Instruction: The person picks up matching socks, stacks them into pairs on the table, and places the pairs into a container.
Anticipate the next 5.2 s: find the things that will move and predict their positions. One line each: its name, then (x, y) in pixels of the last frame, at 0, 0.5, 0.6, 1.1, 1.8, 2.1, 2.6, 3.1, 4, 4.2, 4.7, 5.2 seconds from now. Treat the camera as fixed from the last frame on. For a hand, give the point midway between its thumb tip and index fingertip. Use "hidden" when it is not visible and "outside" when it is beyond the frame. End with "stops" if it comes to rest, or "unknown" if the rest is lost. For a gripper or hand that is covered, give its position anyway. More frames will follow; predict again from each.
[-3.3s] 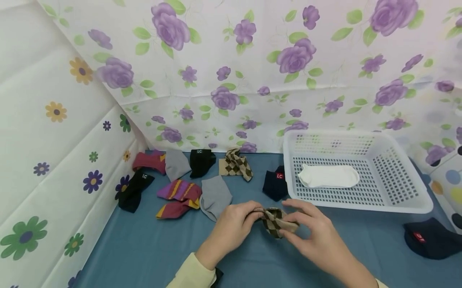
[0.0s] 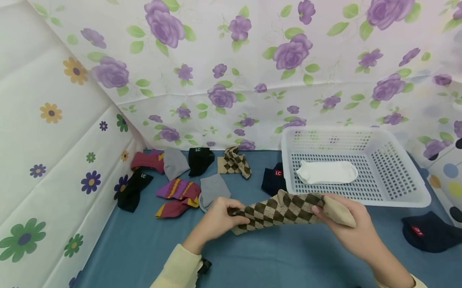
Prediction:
brown argyle sock: (283, 210) (279, 213) (278, 214) (290, 224) (286, 234) (285, 234) (284, 234) (283, 235) stops
left hand: (248, 215) (231, 210) (230, 210) (234, 213) (237, 218) (246, 224) (246, 225) unknown
right hand: (310, 208) (322, 219) (326, 223) (336, 229) (319, 229) (309, 235) (302, 228) (305, 230) (303, 224) (301, 224) (296, 219) (291, 220)

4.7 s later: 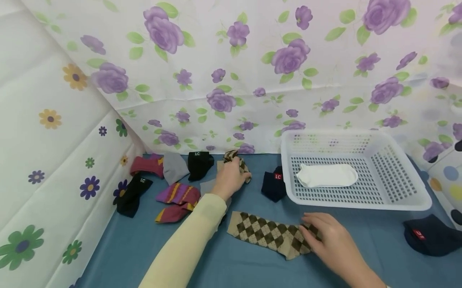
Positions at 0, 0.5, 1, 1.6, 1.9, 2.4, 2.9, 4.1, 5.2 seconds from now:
brown argyle sock: (236, 164) (238, 173) (239, 178) (271, 200) (274, 202) (282, 207) (279, 210) (279, 214) (288, 207)
left hand: (243, 166) (236, 175) (237, 167) (267, 197) (274, 206) (272, 206) (270, 201) (259, 202) (233, 195)
right hand: (296, 223) (292, 224) (289, 221) (272, 207) (271, 209) (285, 201) (282, 202) (288, 217) (325, 200)

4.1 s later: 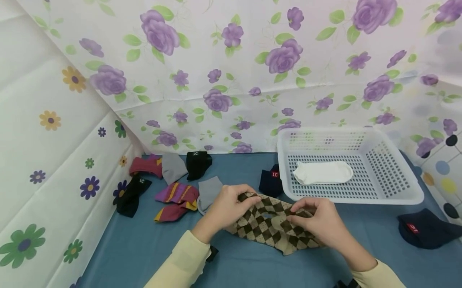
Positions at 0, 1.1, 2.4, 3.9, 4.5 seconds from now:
brown argyle sock: (276, 210) (284, 203) (284, 227) (283, 231) (283, 232)
left hand: (256, 198) (231, 193) (230, 209) (232, 211) (247, 219)
right hand: (285, 213) (320, 196) (325, 215) (325, 221) (303, 228)

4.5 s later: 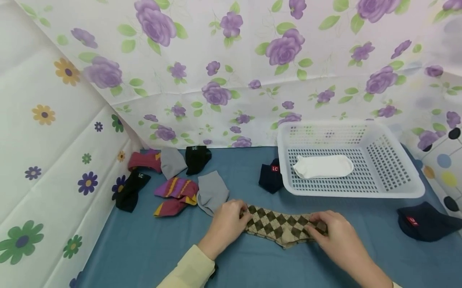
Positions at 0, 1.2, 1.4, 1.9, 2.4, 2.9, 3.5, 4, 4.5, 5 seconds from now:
brown argyle sock: (283, 230) (283, 230) (283, 230) (283, 230) (284, 229) (284, 228) (285, 227) (282, 223) (278, 220) (278, 217)
brown argyle sock: (283, 226) (284, 225) (284, 225) (283, 225) (283, 225) (284, 225) (284, 225) (282, 221) (278, 218) (278, 214)
left hand: (247, 213) (241, 213) (237, 213) (236, 209) (236, 214) (236, 213) (238, 206) (235, 208) (229, 202) (223, 195)
right hand: (303, 222) (319, 218) (320, 218) (322, 217) (320, 218) (318, 219) (318, 219) (317, 213) (315, 211) (321, 215)

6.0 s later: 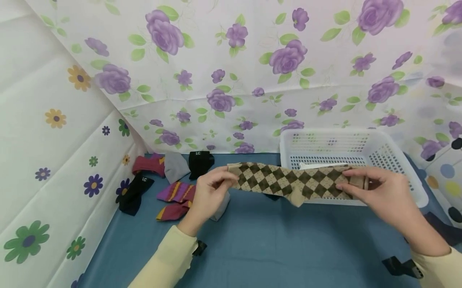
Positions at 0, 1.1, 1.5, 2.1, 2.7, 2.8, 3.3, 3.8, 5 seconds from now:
brown argyle sock: (296, 183) (333, 160) (339, 166) (337, 171) (335, 176) stops
brown argyle sock: (296, 182) (333, 158) (339, 164) (337, 170) (335, 174) stops
left hand: (233, 179) (284, 152) (295, 155) (298, 162) (300, 164) (299, 164) (298, 168) (298, 170) (244, 184)
right hand: (336, 180) (366, 153) (368, 156) (362, 161) (356, 170) (357, 170) unknown

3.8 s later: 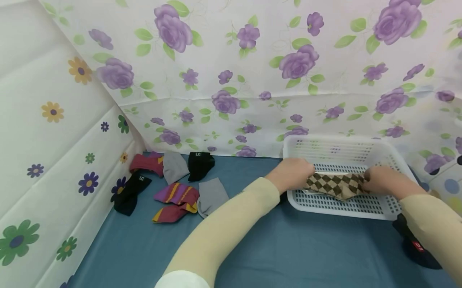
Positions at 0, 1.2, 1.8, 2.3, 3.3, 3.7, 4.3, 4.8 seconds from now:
navy sock with red logo: (285, 197) (285, 197) (285, 197) (285, 197) (285, 206) (291, 226) (290, 234) (288, 236)
left hand: (301, 177) (246, 189) (248, 206) (269, 191) (269, 203) (269, 215) (273, 212) (261, 201)

